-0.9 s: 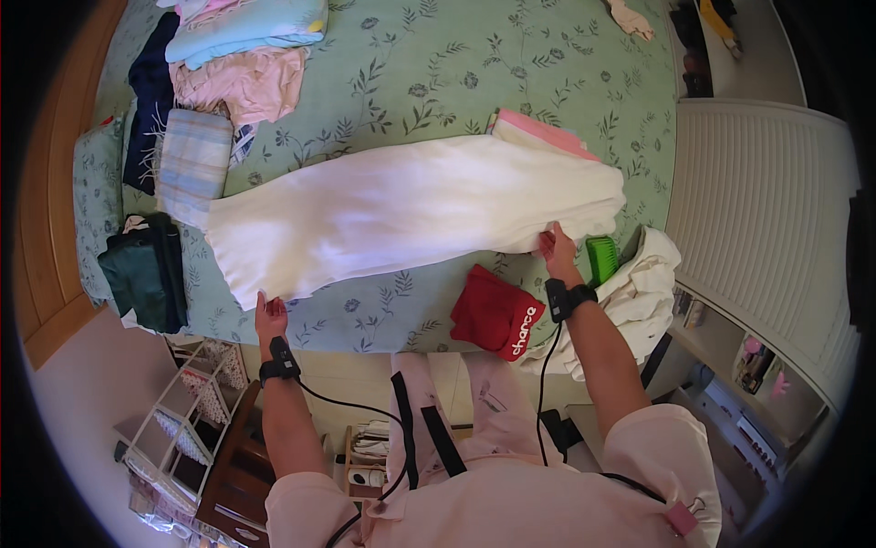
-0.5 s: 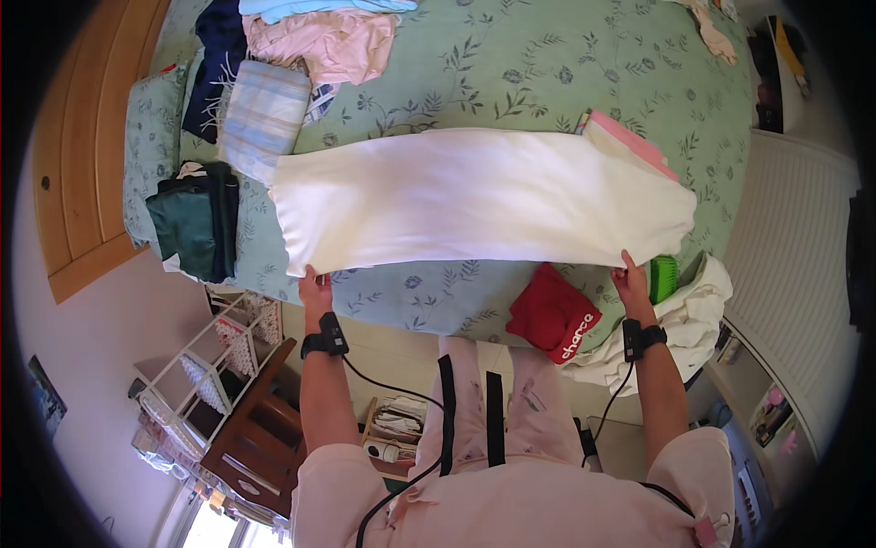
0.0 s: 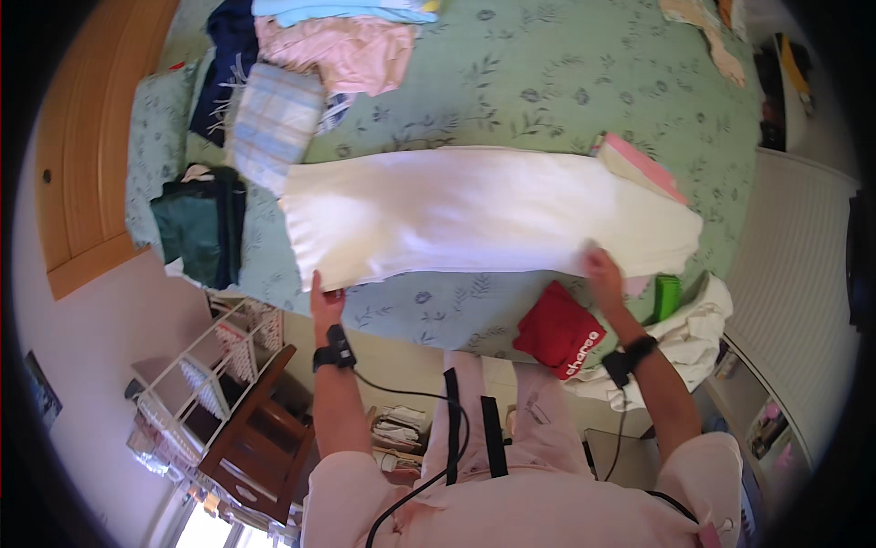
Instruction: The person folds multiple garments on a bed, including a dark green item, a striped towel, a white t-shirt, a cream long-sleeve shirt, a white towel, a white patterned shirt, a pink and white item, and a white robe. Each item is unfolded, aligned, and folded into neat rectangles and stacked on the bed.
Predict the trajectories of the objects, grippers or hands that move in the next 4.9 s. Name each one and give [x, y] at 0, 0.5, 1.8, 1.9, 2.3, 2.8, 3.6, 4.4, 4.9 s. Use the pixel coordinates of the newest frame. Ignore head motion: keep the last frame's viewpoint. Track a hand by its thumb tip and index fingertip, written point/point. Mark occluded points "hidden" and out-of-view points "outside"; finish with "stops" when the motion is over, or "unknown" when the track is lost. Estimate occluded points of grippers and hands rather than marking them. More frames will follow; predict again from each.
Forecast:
long white garment: [479, 210] [604, 227] [652, 253] [674, 267] [756, 310] [783, 489] [556, 239] [556, 243] [522, 219]
left hand: [316, 270]/[322, 269] [593, 310]/[605, 272] [574, 272]/[565, 252] [600, 290]/[596, 268] [688, 294]/[690, 269] outside/[687, 547] [466, 222]/[448, 210] [514, 272]/[511, 256] [462, 278]/[441, 241]
right hand: [588, 264]/[589, 257] [654, 244]/[613, 221] [655, 247]/[654, 217] [656, 241]/[641, 225] [816, 268]/[819, 267] unknown

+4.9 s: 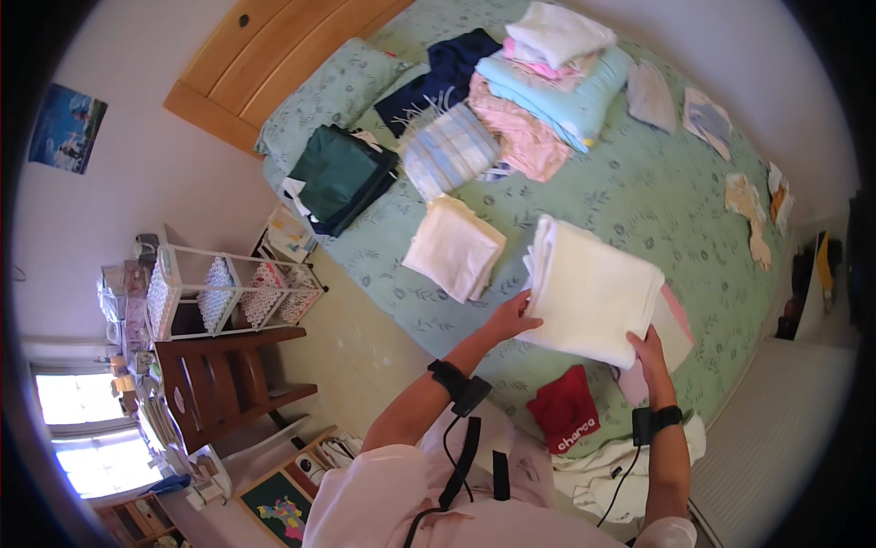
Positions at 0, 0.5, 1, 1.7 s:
long white garment: [591, 293] [562, 267] stops
left hand: [534, 317]/[530, 288] [324, 218]/[305, 224] [328, 218]/[332, 221] [317, 208]/[323, 213]
right hand: [629, 337]/[634, 324] [442, 236]/[454, 225] [373, 176]/[396, 163] [359, 168]/[378, 164]

